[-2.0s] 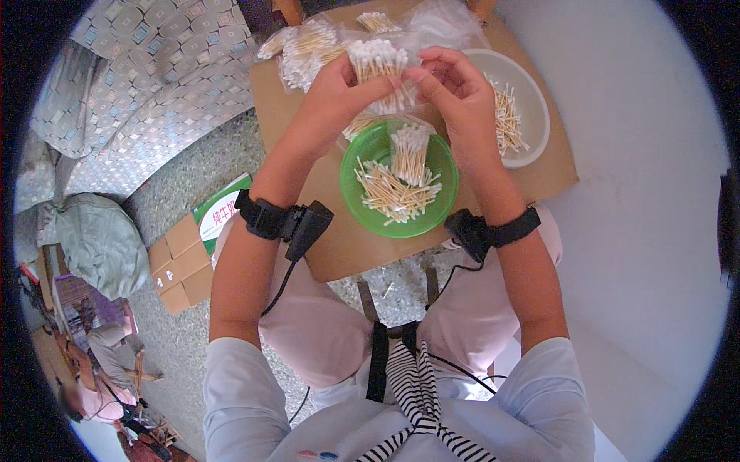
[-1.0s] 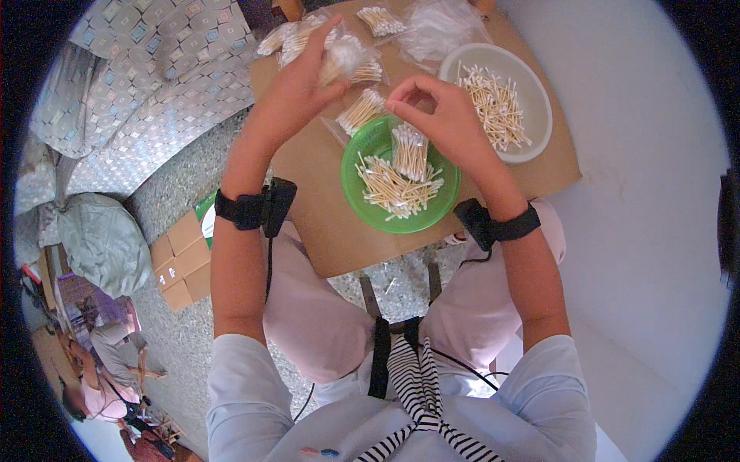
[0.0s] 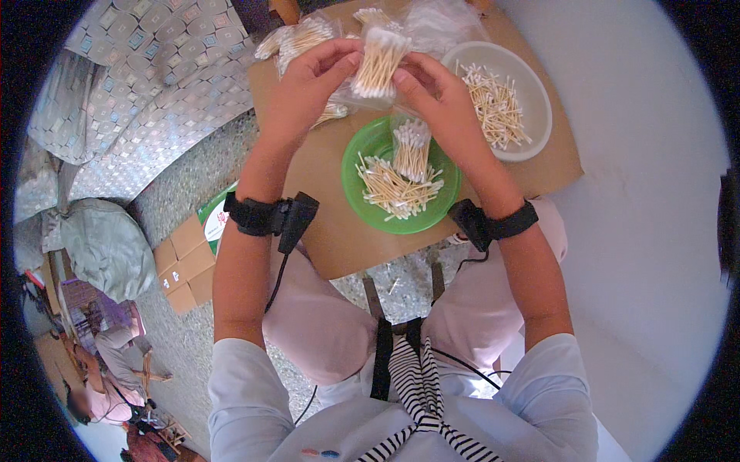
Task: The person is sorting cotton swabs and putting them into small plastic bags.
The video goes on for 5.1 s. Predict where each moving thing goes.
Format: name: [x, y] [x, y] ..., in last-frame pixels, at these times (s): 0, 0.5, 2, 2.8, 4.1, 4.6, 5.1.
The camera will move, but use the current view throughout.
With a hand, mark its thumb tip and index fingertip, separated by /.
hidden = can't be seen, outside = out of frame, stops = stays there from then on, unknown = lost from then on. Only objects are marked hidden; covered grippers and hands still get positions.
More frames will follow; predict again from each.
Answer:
small plastic bag of cotton swabs: [378, 65] [397, 59] [407, 53] [348, 53] hidden hidden [360, 63]
small plastic bag of cotton swabs: [271, 44] [271, 44] hidden hidden [318, 91] [316, 109] [232, 114]
left hand: [357, 58]/[363, 54] [398, 70]/[392, 47] [377, 58]/[374, 56] [345, 68]/[343, 58] [315, 109]/[317, 91] [309, 120]/[309, 112] [222, 134]/[218, 121]
right hand: [392, 78]/[395, 61] [418, 68]/[418, 62] [439, 61]/[440, 57] [426, 92]/[429, 68] [537, 214]/[547, 186] [486, 237]/[498, 187] [441, 197]/[439, 150]

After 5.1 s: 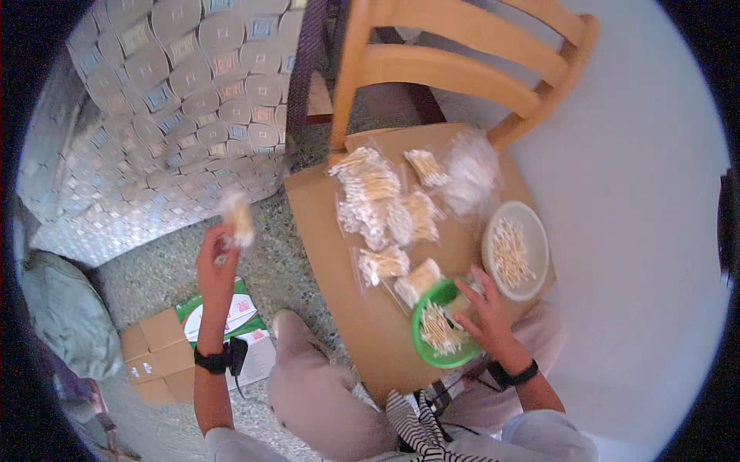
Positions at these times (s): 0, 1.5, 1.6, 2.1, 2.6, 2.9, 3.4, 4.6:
open zip bag of cotton swabs: [459, 307] [462, 304] [464, 303] [475, 299] [475, 295] [480, 295] [468, 293] [465, 297]
wooden cotton swab: hidden hidden [493, 234] [480, 253] [487, 256] [487, 259] [481, 259] [492, 301]
left hand: [234, 248]/[231, 232] [447, 281]/[446, 271] [450, 278]/[446, 268] [468, 275]/[477, 255] [462, 271]/[476, 257] [462, 275]/[474, 253] [451, 273]/[458, 248] [482, 327]/[492, 316]
right hand: [455, 319]/[457, 285] [480, 239]/[481, 237] [489, 236]/[489, 234] [471, 260]/[458, 258] [468, 268]/[464, 262] [469, 267]/[479, 258] [468, 269]/[469, 258] [551, 213]/[540, 206]

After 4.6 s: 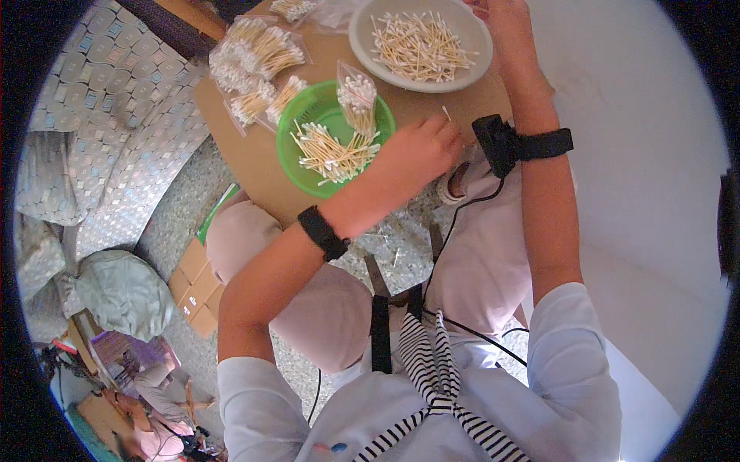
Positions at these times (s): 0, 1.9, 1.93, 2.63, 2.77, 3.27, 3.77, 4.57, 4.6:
wooden cotton swab: [451, 120] [315, 45] [316, 45] [326, 36] [352, 37] [345, 38] [325, 35] [332, 72] [332, 72]
left hand: [447, 159]/[461, 143] [315, 51]/[317, 39] [316, 51]/[318, 39] [324, 43]/[330, 39] [345, 50]/[350, 47] [340, 50]/[343, 45] [309, 43]/[311, 40] [338, 81]/[324, 74] [339, 82]/[325, 75]
right hand: outside [349, 51]/[342, 48] [349, 52]/[342, 48] [346, 43]/[349, 35] [352, 36]/[351, 31] [345, 39]/[345, 35] [347, 35]/[339, 35] [362, 82]/[366, 76] [362, 82]/[365, 75]

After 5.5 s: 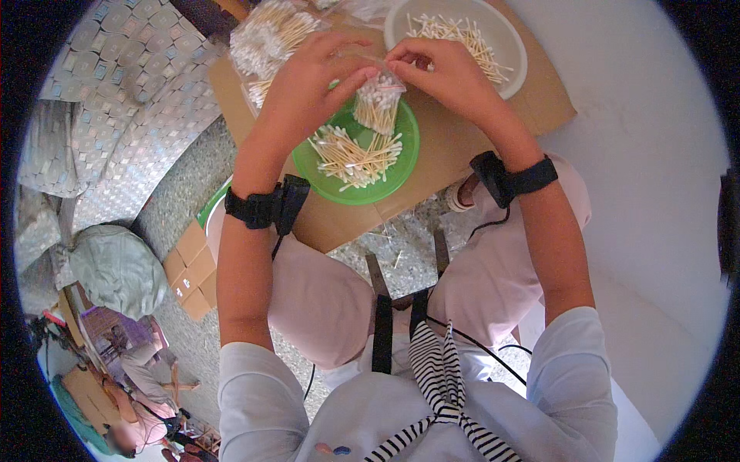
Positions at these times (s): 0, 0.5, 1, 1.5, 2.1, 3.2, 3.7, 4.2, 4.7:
wooden cotton swab: hidden hidden hidden hidden [447, 10] [404, 47] [370, 41] [372, 46] [386, 41]
left hand: [369, 77]/[372, 66] [365, 102]/[376, 88] [352, 68]/[367, 47] [313, 39]/[335, 29] [296, 40]/[315, 22] [392, 72]/[390, 41] [354, 43]/[350, 29] [357, 39]/[355, 34] [374, 59]/[368, 55]
right hand: [393, 71]/[392, 64] [388, 66]/[389, 60] [396, 48]/[395, 39] [438, 74]/[432, 27] [451, 19]/[454, 8] [408, 27]/[405, 16] [387, 52]/[380, 60] [380, 68]/[388, 67] [401, 33]/[394, 25]

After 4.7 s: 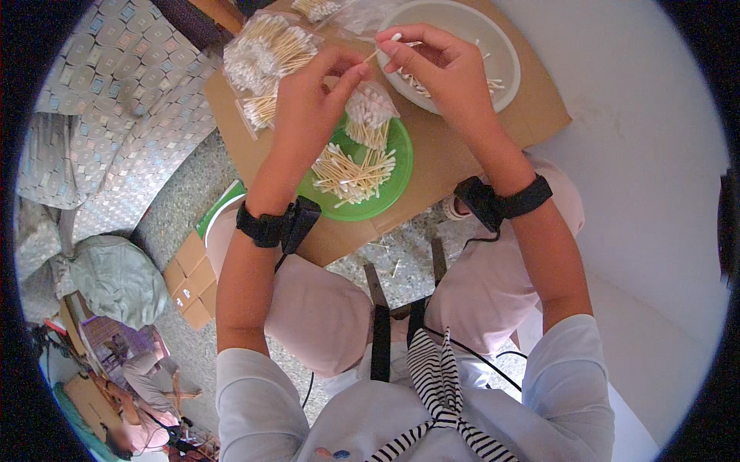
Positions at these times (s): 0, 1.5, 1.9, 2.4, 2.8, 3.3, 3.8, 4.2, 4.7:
wooden cotton swab: hidden hidden hidden [400, 29] [390, 65] hidden hidden hidden hidden
left hand: [365, 72]/[359, 67] [379, 102]/[362, 95] [307, 38]/[320, 59] [376, 70]/[373, 51] [367, 69]/[371, 69] unknown
right hand: [389, 45]/[384, 36] [408, 62]/[404, 39] [432, 64]/[434, 56] [414, 20]/[409, 12] [400, 36]/[398, 28] [403, 20]/[402, 14] [429, 9]/[428, 6] [475, 40]/[472, 37] [461, 21]/[461, 16]

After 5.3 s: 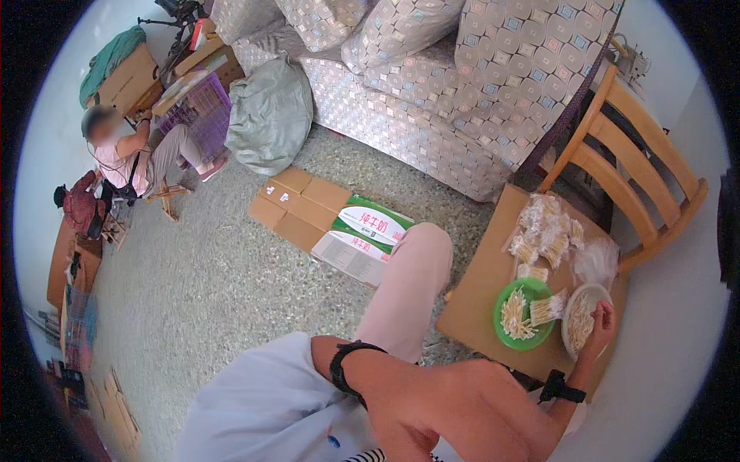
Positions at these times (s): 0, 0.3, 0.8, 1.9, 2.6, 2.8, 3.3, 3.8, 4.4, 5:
left hand: outside outside outside [550, 293]/[549, 296] [551, 278]/[551, 275] [548, 290]/[547, 283] [540, 305]/[541, 295] [538, 306]/[546, 299] [552, 264]/[553, 268] [552, 279]/[553, 276]
right hand: [600, 308]/[600, 304] [609, 310]/[609, 305] [598, 293]/[599, 287] [546, 309]/[548, 302] [558, 310]/[565, 304] [550, 308]/[552, 307] [551, 302]/[549, 300] [559, 299]/[557, 295] [558, 327]/[571, 310] [589, 306]/[590, 306]

